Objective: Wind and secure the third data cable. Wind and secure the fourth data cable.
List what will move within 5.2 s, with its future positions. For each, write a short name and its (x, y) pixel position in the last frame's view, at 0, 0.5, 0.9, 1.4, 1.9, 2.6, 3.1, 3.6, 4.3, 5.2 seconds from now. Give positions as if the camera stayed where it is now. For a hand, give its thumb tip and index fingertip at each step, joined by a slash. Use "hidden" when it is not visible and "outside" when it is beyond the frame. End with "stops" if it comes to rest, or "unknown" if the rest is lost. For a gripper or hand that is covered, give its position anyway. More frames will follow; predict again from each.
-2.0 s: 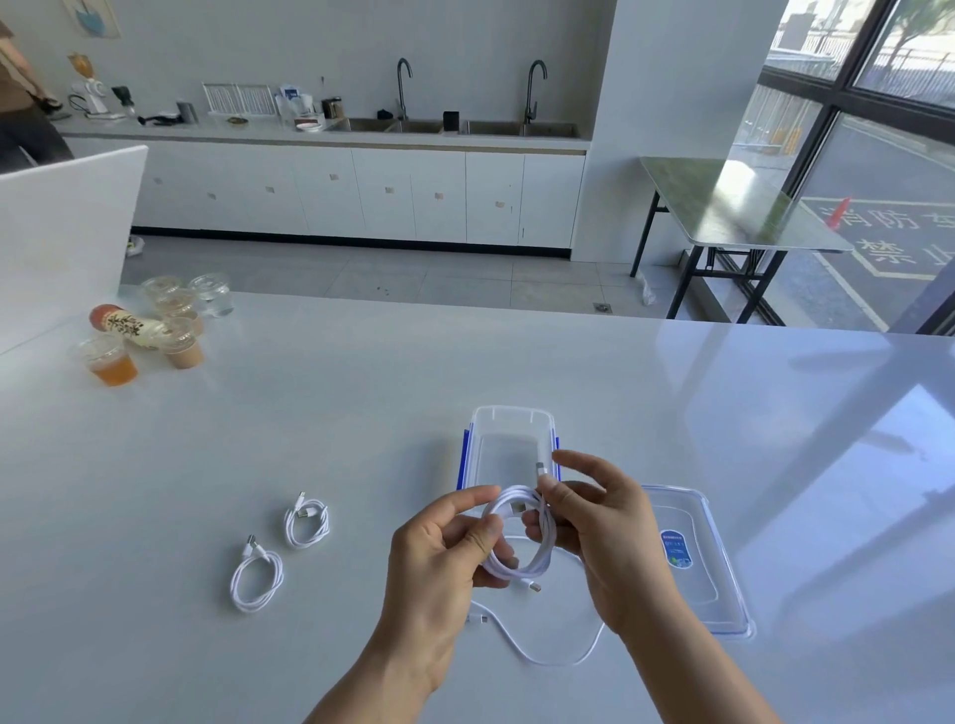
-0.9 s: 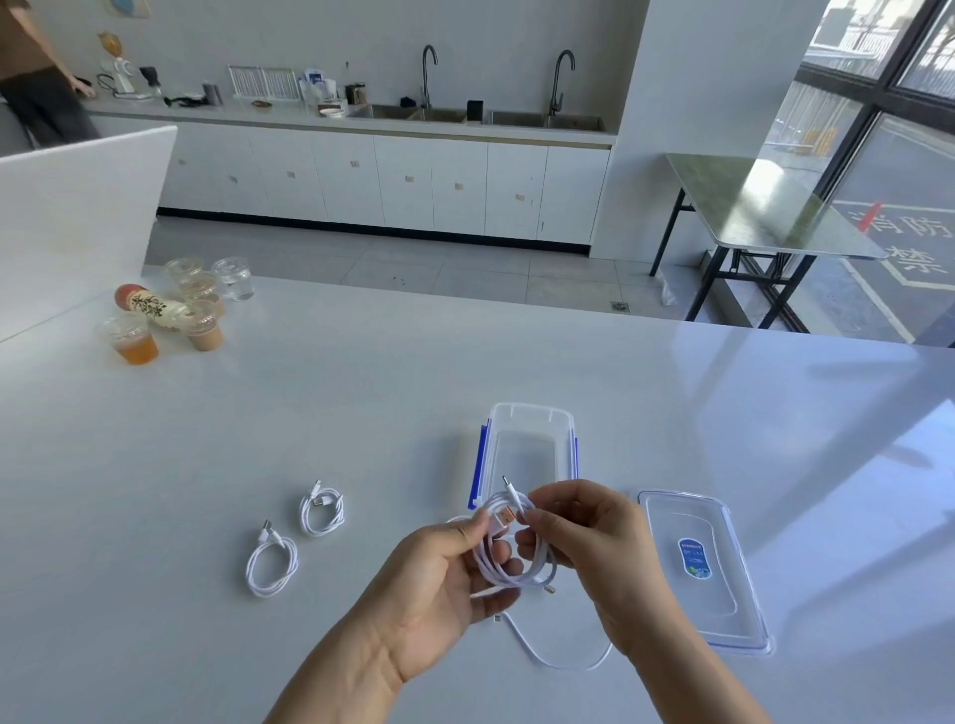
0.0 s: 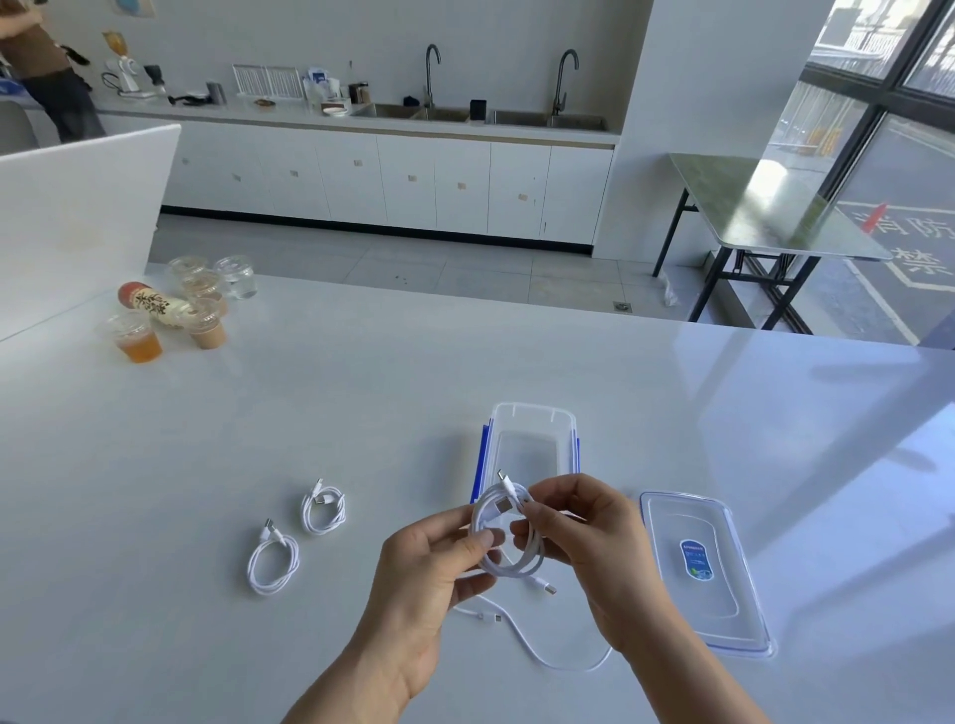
white data cable: (509, 528) (398, 557) (322, 560) (319, 548) (321, 549) (338, 556) stops
white data cable: (543, 639) (543, 639) (543, 639) (543, 639) (543, 639) (543, 639) (525, 596) (486, 603) (522, 569) (493, 513)
left hand: (488, 537)/(499, 514) (388, 566)/(392, 538) (320, 587)/(324, 560) (320, 585)/(318, 581) (327, 585)/(325, 551) (460, 576)/(469, 554) (517, 561)/(515, 516) (487, 476)/(514, 480) (525, 510)/(550, 544) (492, 493)/(530, 478)
right hand: (529, 510)/(532, 506) (432, 545)/(430, 537) (363, 553)/(360, 551) (355, 539)/(354, 541) (397, 539)/(386, 533) (540, 584)/(552, 564) (546, 551)/(541, 551) (508, 549)/(493, 554) (555, 551)/(586, 571) (509, 535)/(512, 526)

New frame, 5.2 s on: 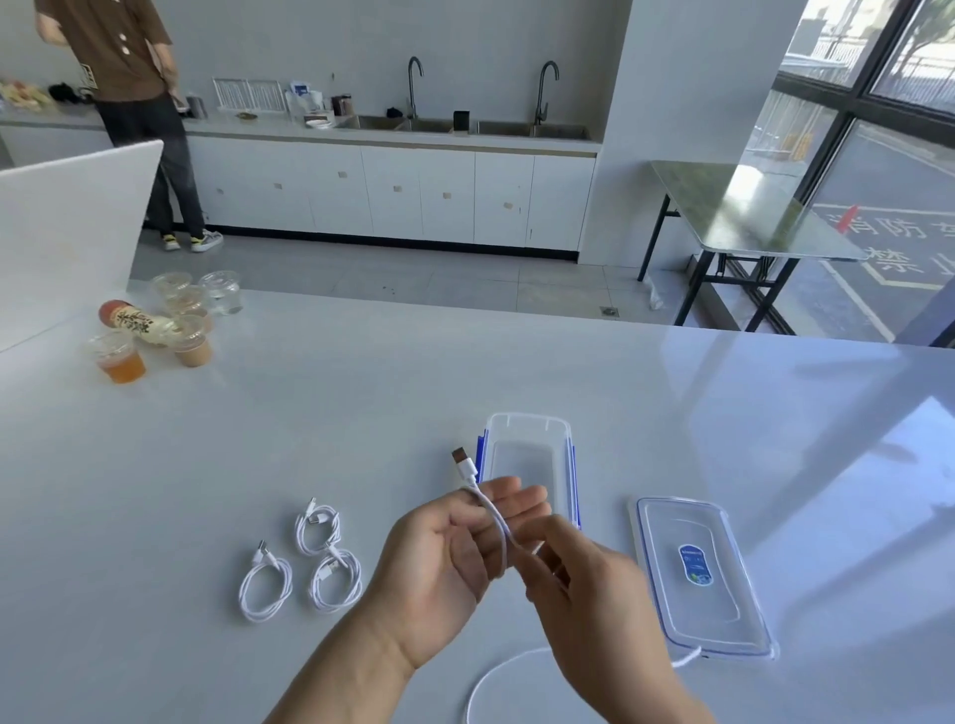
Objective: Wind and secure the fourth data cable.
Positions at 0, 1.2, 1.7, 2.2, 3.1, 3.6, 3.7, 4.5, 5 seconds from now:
white data cable: (500, 534) (486, 506) (527, 567) (491, 536) (547, 615) (494, 527) (500, 526) (514, 539) (510, 528)
left hand: (493, 510)/(531, 492) (400, 425)/(516, 454) (484, 443)/(592, 555) (428, 440)/(547, 486) (515, 557)/(625, 660) (402, 437)/(538, 459) (410, 435)/(546, 471) (484, 459)/(495, 526) (452, 469)/(521, 542)
right hand: (513, 553)/(515, 543) (505, 574)/(514, 569) (584, 536)/(558, 539) (519, 538)/(505, 520) (533, 501)/(541, 490) (534, 640)/(518, 622) (524, 631)/(522, 630) (591, 601)/(621, 619) (539, 573)/(509, 561)

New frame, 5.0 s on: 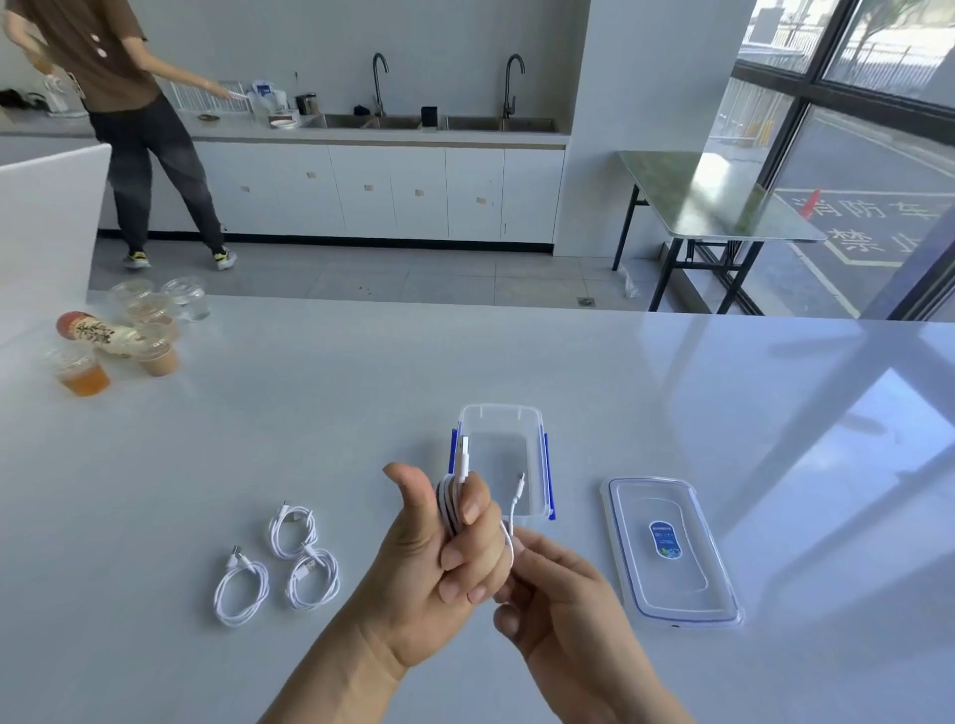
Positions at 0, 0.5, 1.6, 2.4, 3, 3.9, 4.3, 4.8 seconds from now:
white data cable: (466, 511) (476, 544) (500, 517) (499, 476) (503, 490) (506, 482) (519, 489) (527, 507)
left hand: (403, 456)/(476, 523) (528, 541)/(527, 558) (565, 540)/(538, 581) (583, 517)/(516, 532) (536, 518)/(529, 497) (467, 469)/(481, 471) (486, 476)/(502, 484) (497, 487)/(511, 495)
right hand: (498, 553)/(470, 544) (505, 538)/(494, 568) (529, 523)/(520, 550) (522, 483)/(514, 493) (540, 473)/(534, 496) (586, 495)/(566, 508) (577, 498)/(573, 478) (559, 531)/(546, 535)

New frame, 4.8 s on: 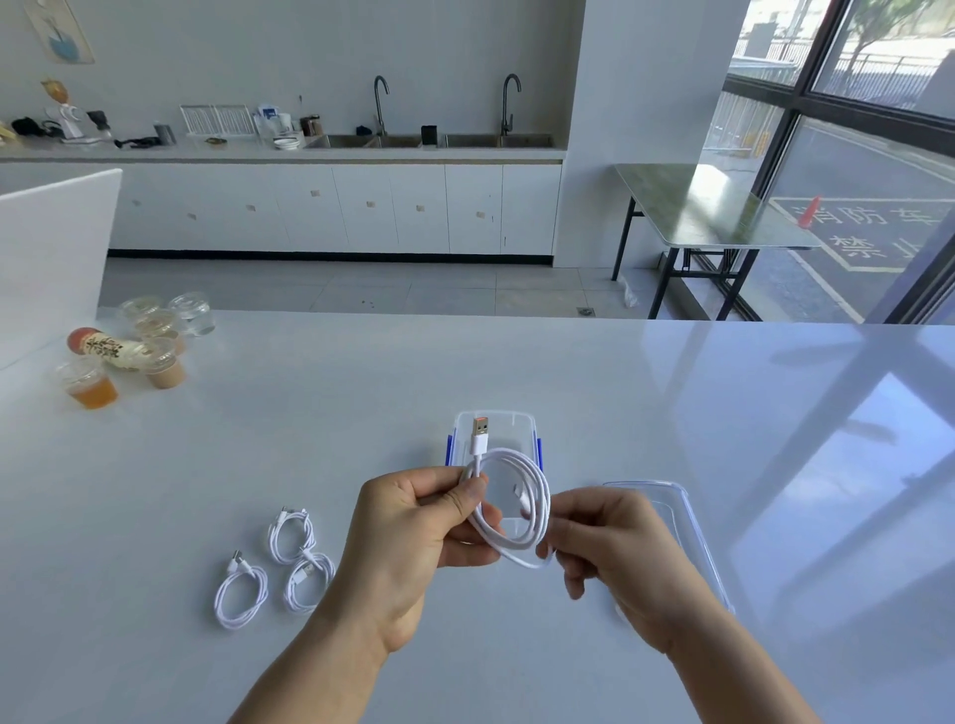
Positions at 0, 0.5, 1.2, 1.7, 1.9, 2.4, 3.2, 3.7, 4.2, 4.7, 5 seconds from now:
white data cable: (509, 502) (495, 485) (512, 528) (519, 519) (526, 501) (533, 535) (529, 545) (517, 534) (500, 556) (491, 548) (490, 539)
left hand: (480, 482)/(492, 489) (468, 475)/(480, 479) (491, 505)/(501, 507) (492, 499)/(507, 509) (488, 499)/(508, 501) (500, 514)/(521, 516) (511, 516)/(525, 525) (493, 522)/(507, 540) (500, 543)/(511, 551) (482, 531)/(499, 541) (471, 532)/(491, 535)
right hand: (541, 525)/(528, 529) (592, 493)/(587, 494) (541, 509)/(523, 492) (543, 499)/(544, 485) (593, 466)/(589, 459) (546, 500)/(534, 516) (520, 534)/(536, 515) (543, 494)/(540, 498) (503, 525)/(508, 527) (517, 536)/(503, 533) (525, 528)/(498, 533)

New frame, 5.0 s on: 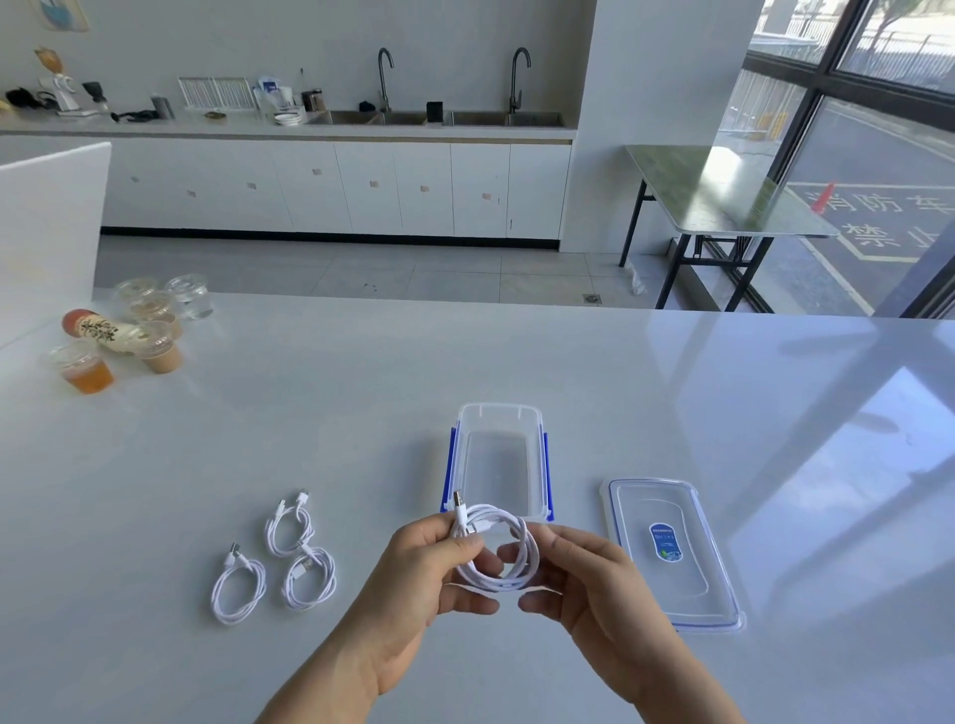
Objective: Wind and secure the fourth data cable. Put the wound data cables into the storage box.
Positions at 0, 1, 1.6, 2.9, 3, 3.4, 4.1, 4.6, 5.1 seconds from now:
white data cable: (495, 546) (500, 539) (502, 495) (502, 441) stops
left hand: (476, 538)/(497, 543) (473, 532)/(483, 515) (480, 488)/(489, 483) (498, 457)/(484, 443) (498, 456)/(485, 439) (483, 454)/(493, 424) (316, 559)/(322, 560) (287, 590)/(287, 599) (297, 576)/(295, 599)
right hand: (534, 537)/(504, 540) (527, 533)/(518, 529) (528, 495)/(532, 495) (538, 441)/(533, 437) (534, 437)/(528, 434) (521, 435)/(516, 439) (367, 523)/(366, 525) (322, 561)/(339, 566) (340, 558)/(339, 562)

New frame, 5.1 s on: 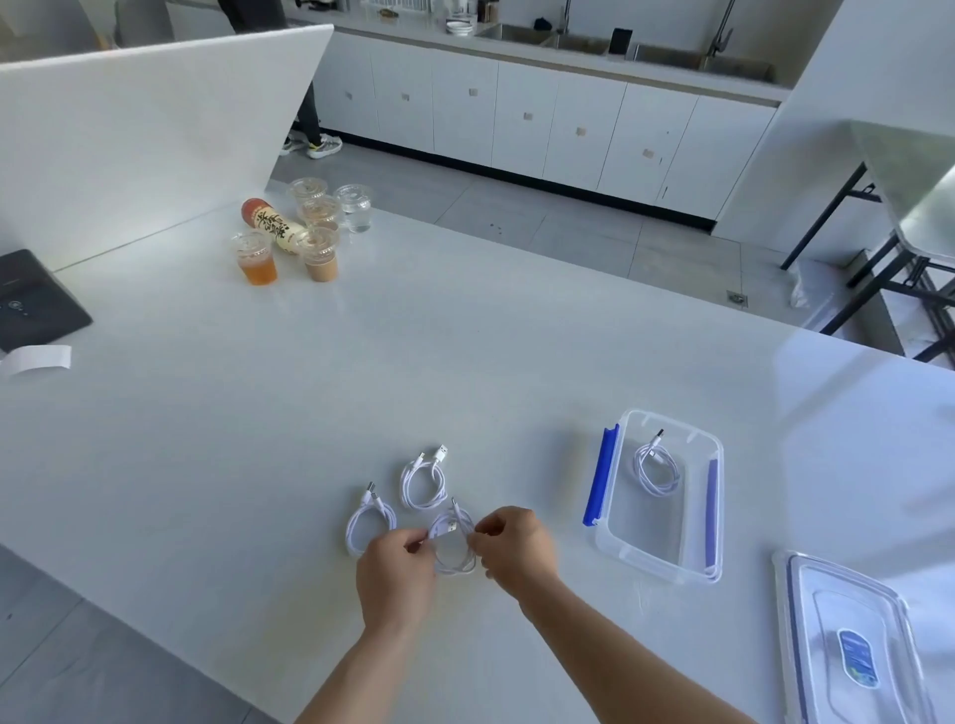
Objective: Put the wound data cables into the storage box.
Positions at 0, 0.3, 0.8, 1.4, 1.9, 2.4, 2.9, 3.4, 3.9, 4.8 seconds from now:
white data cable: (452, 540) (512, 506) (661, 478) (654, 507) (658, 520) (650, 514) stops
white data cable: (424, 481) (424, 481) (424, 481) (424, 481) (424, 481) (424, 481) (427, 482) (428, 483) (500, 448) (671, 459)
left hand: (431, 541)/(427, 566) (487, 506)/(499, 511) (644, 483)/(653, 481) (650, 515)/(652, 491) (658, 515)/(661, 495) (509, 481)/(515, 479) (415, 456)/(400, 468) (413, 457)/(401, 469) (479, 436)/(479, 433) (660, 465)/(662, 452)
right hand: (477, 540)/(475, 542) (540, 508)/(542, 509) (699, 481)/(693, 479) (711, 499)/(700, 495) (710, 503)/(700, 500) (569, 477)/(561, 485) (458, 476)/(461, 488) (443, 481)/(449, 491) (519, 443)/(522, 457) (707, 475)/(713, 481)

